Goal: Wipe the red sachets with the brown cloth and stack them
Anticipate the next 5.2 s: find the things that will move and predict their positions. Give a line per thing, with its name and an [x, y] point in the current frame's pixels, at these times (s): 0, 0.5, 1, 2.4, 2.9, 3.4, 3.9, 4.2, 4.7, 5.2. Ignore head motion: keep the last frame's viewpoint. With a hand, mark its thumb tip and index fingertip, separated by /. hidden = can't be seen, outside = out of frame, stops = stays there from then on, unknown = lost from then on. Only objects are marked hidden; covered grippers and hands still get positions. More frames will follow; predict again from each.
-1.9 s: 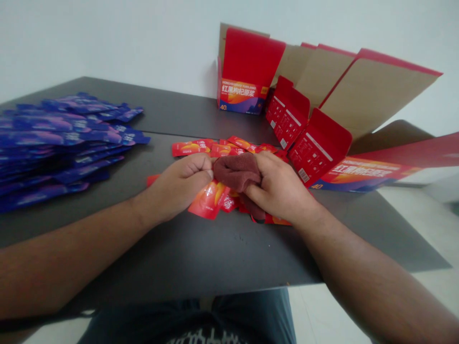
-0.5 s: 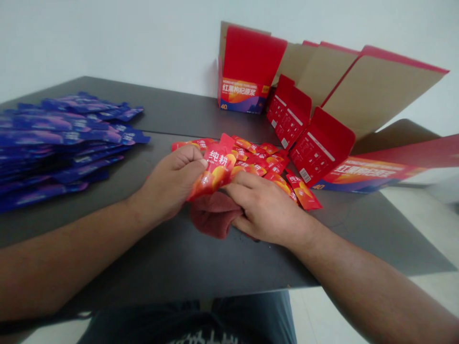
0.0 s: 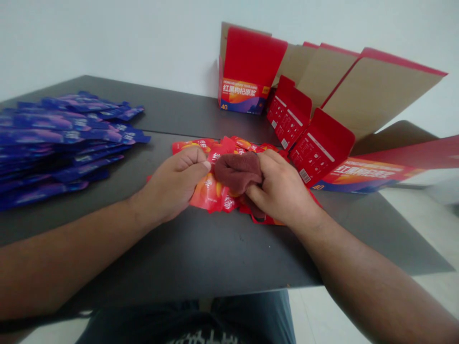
red sachet: [212, 183] [213, 190] [215, 189] [211, 192] [219, 189] [214, 190] [212, 187] [214, 180] [213, 184] [217, 170]
brown cloth: [239, 173] [240, 172] [245, 166] [233, 182] [247, 166] [238, 175] [229, 186] [229, 186] [232, 183] [225, 193]
left hand: [211, 166]/[201, 172] [214, 175]/[204, 182] [214, 173]/[205, 182] [214, 172]/[204, 178] [215, 174]/[207, 183] [212, 172]/[205, 181] [210, 170]/[203, 179] stops
right hand: [247, 186]/[244, 181] [249, 177]/[245, 169] [249, 174]/[244, 162] [244, 187]/[240, 180] [249, 175]/[239, 161] [246, 185]/[241, 177] [243, 195]/[238, 188] [243, 195]/[238, 188] [244, 193]/[239, 186] [240, 199]/[234, 192]

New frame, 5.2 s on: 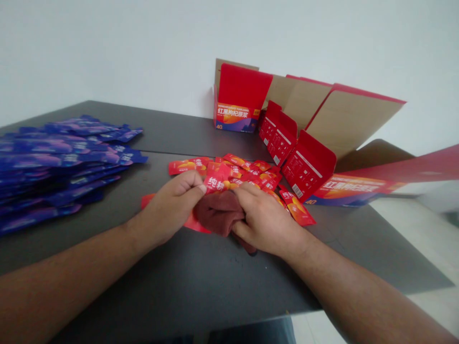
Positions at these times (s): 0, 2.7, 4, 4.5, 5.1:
red sachet: [212, 189] hidden [214, 190] [215, 203] [206, 208]
brown cloth: [220, 212] [226, 202] [219, 213] [251, 175] [252, 201]
right hand: [235, 217]/[229, 210] [236, 209]/[226, 195] [230, 220]/[225, 212] [248, 180]/[245, 166] [245, 198]/[236, 187]

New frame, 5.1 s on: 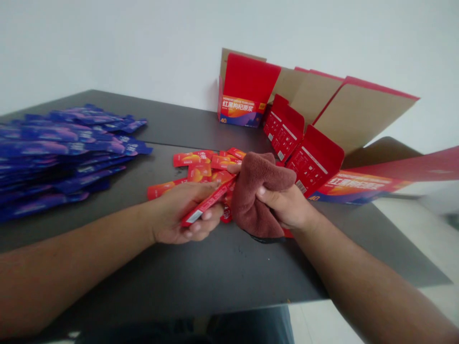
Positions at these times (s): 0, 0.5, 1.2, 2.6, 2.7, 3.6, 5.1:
red sachet: [212, 199] [222, 196] [221, 202] [223, 200] [224, 201] [225, 186] [223, 196]
brown cloth: [258, 193] [256, 191] [250, 197] [242, 183] [240, 189] [233, 212] [236, 196]
left hand: [222, 183]/[207, 214] [225, 185]/[224, 194] [221, 188]/[214, 197] [224, 187]/[215, 194] [223, 187]/[215, 193] [221, 185]/[212, 192] [219, 187]/[210, 194]
right hand: [252, 190]/[242, 179] [247, 187]/[242, 180] [237, 193]/[235, 186] [248, 192]/[249, 188] [247, 197]/[249, 195] [250, 208]/[244, 207] [252, 200]/[246, 195]

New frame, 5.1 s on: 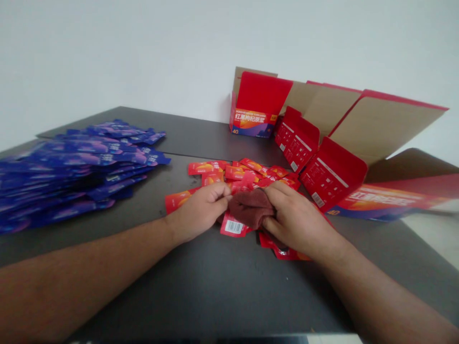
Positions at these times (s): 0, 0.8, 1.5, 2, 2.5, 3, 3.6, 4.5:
red sachet: [238, 208] [236, 210] [236, 209] [237, 211] [235, 216] stops
brown cloth: [251, 208] [250, 210] [251, 206] [256, 200] [256, 202] [261, 197] [251, 213] [258, 201]
right hand: [268, 213]/[262, 208] [268, 214]/[260, 209] [269, 212]/[260, 205] [268, 207]/[266, 203] [268, 209]/[269, 206] [270, 205]/[271, 202] [266, 217]/[263, 213] [267, 208]/[268, 205]

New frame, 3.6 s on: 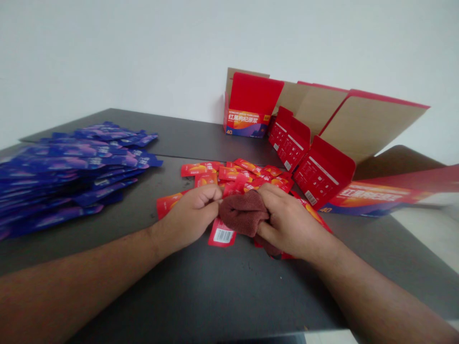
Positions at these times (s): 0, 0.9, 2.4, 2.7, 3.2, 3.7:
brown cloth: [244, 213] [250, 201] [248, 206] [246, 210] [248, 206] [245, 210]

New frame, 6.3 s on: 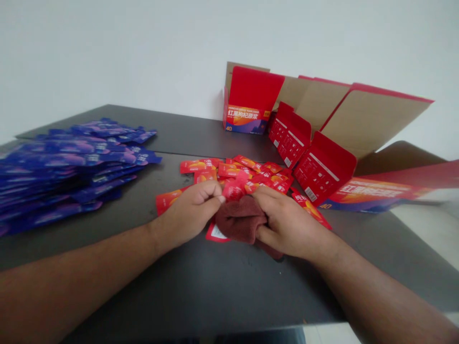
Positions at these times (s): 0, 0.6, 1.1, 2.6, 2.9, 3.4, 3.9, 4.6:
red sachet: [228, 203] [228, 200] [229, 200] [227, 192] [227, 191] stops
brown cloth: [241, 220] [241, 219] [241, 219] [228, 243] [229, 237] [235, 228] stops
right hand: [258, 222]/[255, 218] [257, 221]/[257, 219] [257, 221]/[257, 219] [243, 231]/[236, 225] [243, 229]/[237, 224] [249, 225]/[243, 221] stops

